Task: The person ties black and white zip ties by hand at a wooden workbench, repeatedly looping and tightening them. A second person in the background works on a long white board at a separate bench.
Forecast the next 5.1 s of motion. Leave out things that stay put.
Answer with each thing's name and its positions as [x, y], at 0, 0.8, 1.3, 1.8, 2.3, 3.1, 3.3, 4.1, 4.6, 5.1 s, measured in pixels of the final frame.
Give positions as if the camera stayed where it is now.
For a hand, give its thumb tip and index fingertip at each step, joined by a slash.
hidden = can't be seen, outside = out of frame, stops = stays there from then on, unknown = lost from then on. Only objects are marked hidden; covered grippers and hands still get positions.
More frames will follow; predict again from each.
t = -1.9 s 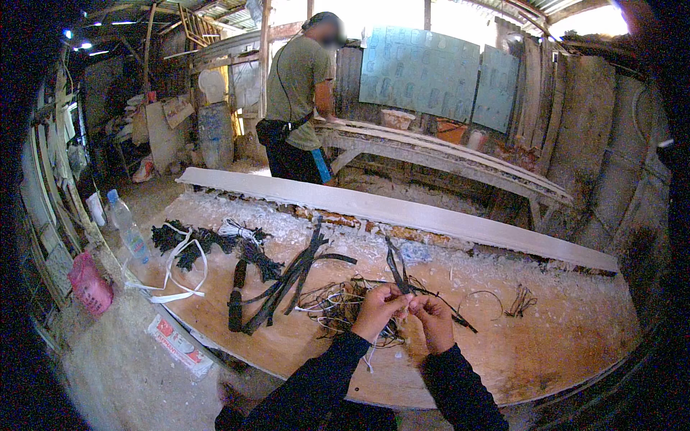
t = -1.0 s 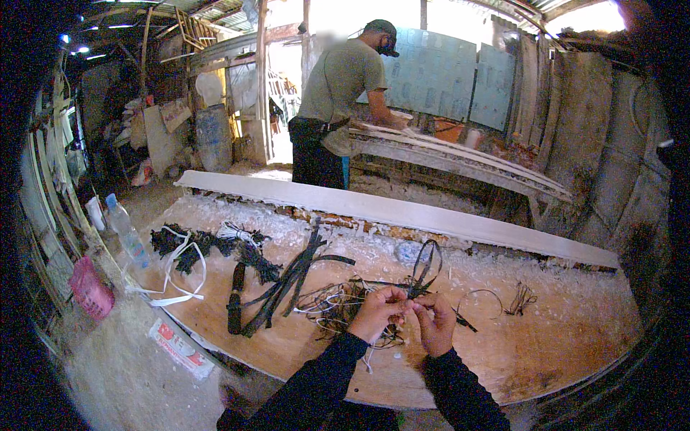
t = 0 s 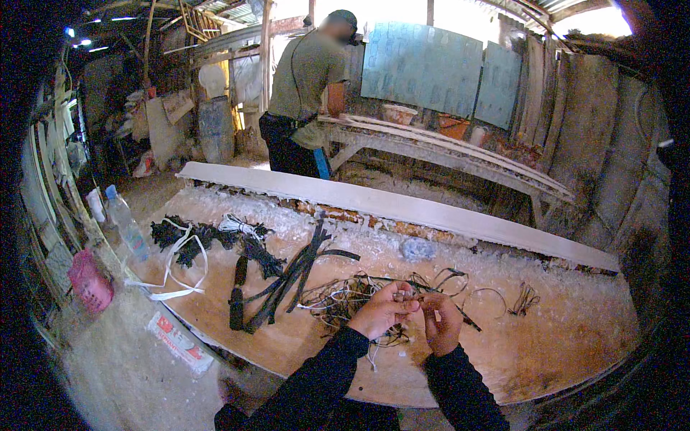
long black zip tie: [442, 284] [423, 295] [425, 295] [425, 292] [421, 294] [423, 299] [424, 298] [419, 302] [415, 301] [413, 300]
left hand: [411, 301]/[408, 292] [424, 309]/[421, 294] [422, 307]/[416, 283] [419, 303]/[417, 284] [416, 296]/[410, 283] [420, 299]/[422, 292] [423, 301]/[424, 291] [419, 300]/[421, 299] [407, 290]/[408, 290] [418, 298]/[419, 294]
right hand: [425, 308]/[425, 300] [433, 295]/[432, 301] [428, 300]/[426, 301] [424, 302]/[424, 298] [422, 301]/[422, 297] [431, 300]/[428, 301] [432, 301]/[430, 301] [425, 303]/[425, 297] stops

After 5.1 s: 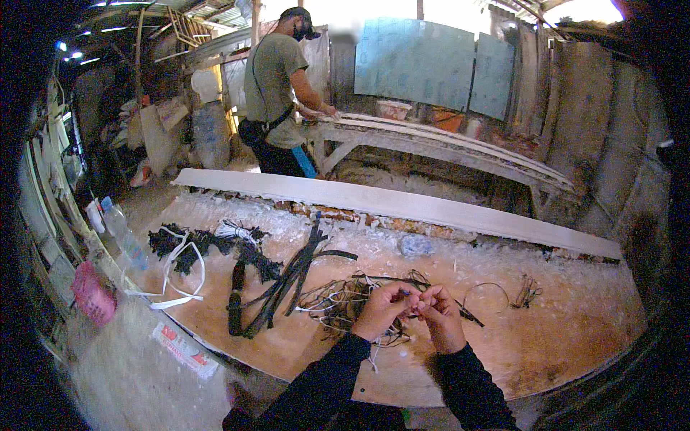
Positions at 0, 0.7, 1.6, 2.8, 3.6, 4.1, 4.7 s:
long black zip tie: [412, 298] [410, 295] [419, 284] [429, 291] [400, 308] [432, 317] [390, 291]
left hand: [417, 296]/[418, 292] [406, 286]/[406, 284] [397, 288]/[396, 277] [410, 300]/[405, 295] [390, 283]/[382, 283] [419, 327]/[411, 325] [369, 272]/[363, 271]
right hand: [420, 303]/[427, 299] [414, 308]/[415, 291] [456, 284]/[451, 278] [460, 278]/[457, 274] [406, 336]/[408, 332] [444, 291]/[449, 293] [416, 314]/[416, 311]

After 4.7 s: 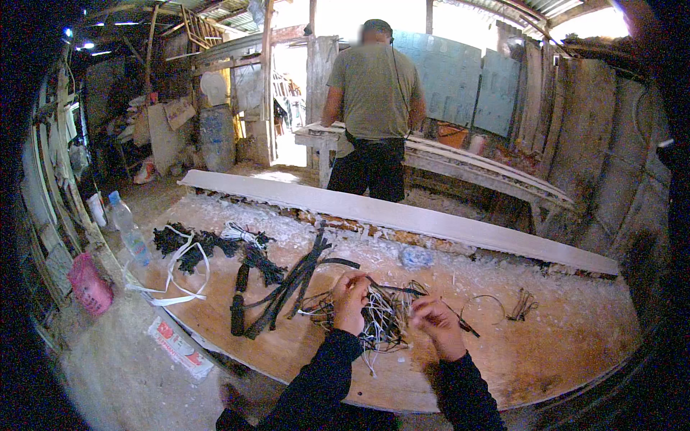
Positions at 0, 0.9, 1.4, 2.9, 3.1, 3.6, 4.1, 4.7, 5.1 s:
long black zip tie: [390, 300] [417, 312] [427, 301] [429, 307] [423, 293] [390, 307] [429, 306] [433, 310] [396, 299]
left hand: [371, 281]/[365, 279] [408, 309]/[404, 311] [404, 303]/[399, 304] [410, 319]/[405, 321] [399, 296]/[394, 296] [379, 284]/[378, 284] [417, 320]/[414, 316] [420, 329]/[416, 327] [376, 281]/[372, 279]
right hand: [415, 322]/[415, 319] [424, 315]/[436, 315] [455, 294]/[456, 291] [454, 293]/[453, 288] [452, 295]/[451, 291] [404, 339]/[404, 337] [438, 302]/[442, 305] [454, 291]/[455, 290] [415, 326]/[416, 323]

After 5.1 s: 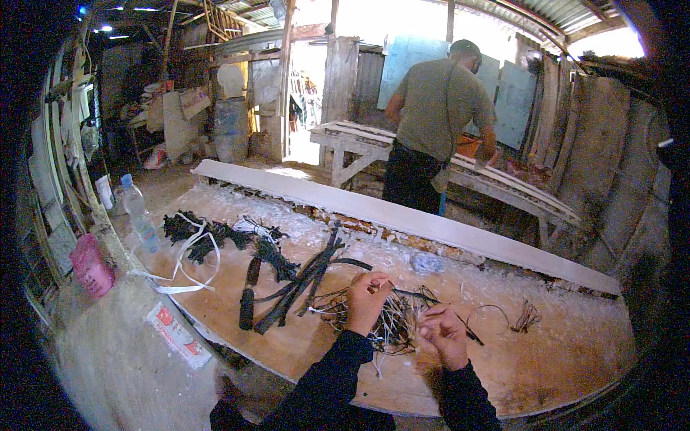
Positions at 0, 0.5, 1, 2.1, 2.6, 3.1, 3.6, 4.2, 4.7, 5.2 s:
long black zip tie: [408, 303] [408, 316] [444, 320] [394, 321] [420, 311] [448, 323] [425, 297] [399, 315] [433, 314] [440, 320]
short white zip tie piece: hidden hidden hidden [417, 352] hidden hidden hidden [427, 338] [465, 290] [466, 288]
left hand: [389, 283]/[385, 281] [399, 293]/[398, 292] [426, 338]/[424, 337] [394, 289]/[389, 288] [416, 301]/[414, 297] [438, 344]/[438, 346] [401, 294]/[400, 293] [393, 288]/[388, 288] [422, 323]/[421, 326] [422, 337]/[419, 339]
right hand: [425, 330]/[426, 328] [409, 345]/[414, 340] [466, 307]/[468, 305] [393, 355]/[393, 349] [421, 326]/[428, 327] [458, 299]/[457, 296] [448, 305]/[447, 306] [407, 346]/[407, 341] [447, 309]/[452, 308] [455, 302]/[456, 297]

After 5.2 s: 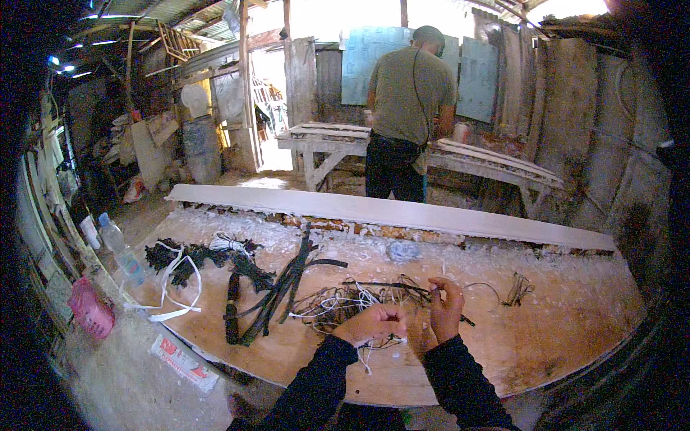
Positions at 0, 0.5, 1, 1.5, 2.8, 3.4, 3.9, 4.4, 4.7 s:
long black zip tie: [420, 308] [393, 285] [370, 304] [359, 307] [398, 299] [410, 277] [394, 267] [365, 282] [362, 282]
left hand: [404, 328]/[402, 330] [365, 279]/[366, 282] [348, 272]/[348, 277] [340, 273]/[339, 275] [380, 295]/[389, 279] [361, 283]/[362, 271] [342, 271]/[342, 263] [307, 268]/[309, 260] [302, 269]/[304, 261]
right hand: [434, 287]/[434, 282] [419, 297]/[420, 298] [390, 321]/[395, 322] [373, 333]/[379, 334] [402, 309]/[405, 311] [472, 275]/[463, 282] [462, 276]/[459, 269] [426, 299]/[426, 295] [423, 302]/[423, 298]

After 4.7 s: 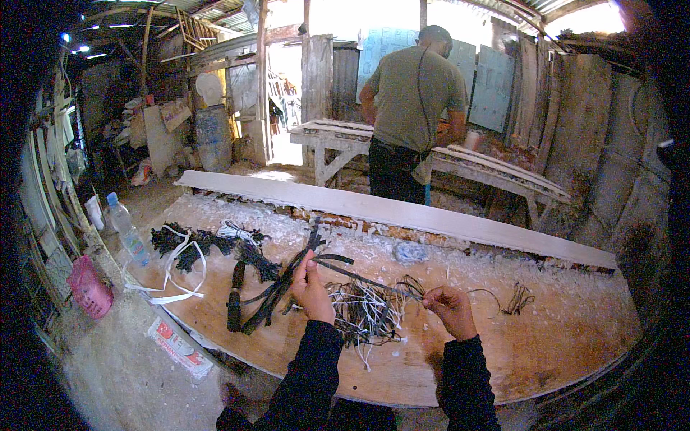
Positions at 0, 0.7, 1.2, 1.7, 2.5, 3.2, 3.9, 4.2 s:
long black zip tie: [368, 279] [366, 278] [368, 278] [368, 277] [425, 259] [422, 250] [405, 257] [409, 256]
short white zip tie piece: hidden hidden [448, 277] [425, 321] [425, 319] [426, 318] hidden hidden
left hand: [310, 262]/[312, 254] [307, 263]/[309, 255] [309, 263]/[311, 255] [315, 263]/[314, 252] [353, 282]/[356, 273] [411, 291]/[414, 289] [411, 291]/[411, 286] [410, 290]/[409, 286]
right hand: [425, 303]/[426, 299] [424, 302]/[426, 295] [429, 300]/[428, 298] [427, 307]/[425, 307] [488, 279]/[484, 274] [425, 296]/[424, 293] [421, 299]/[421, 296] [418, 302]/[420, 297]

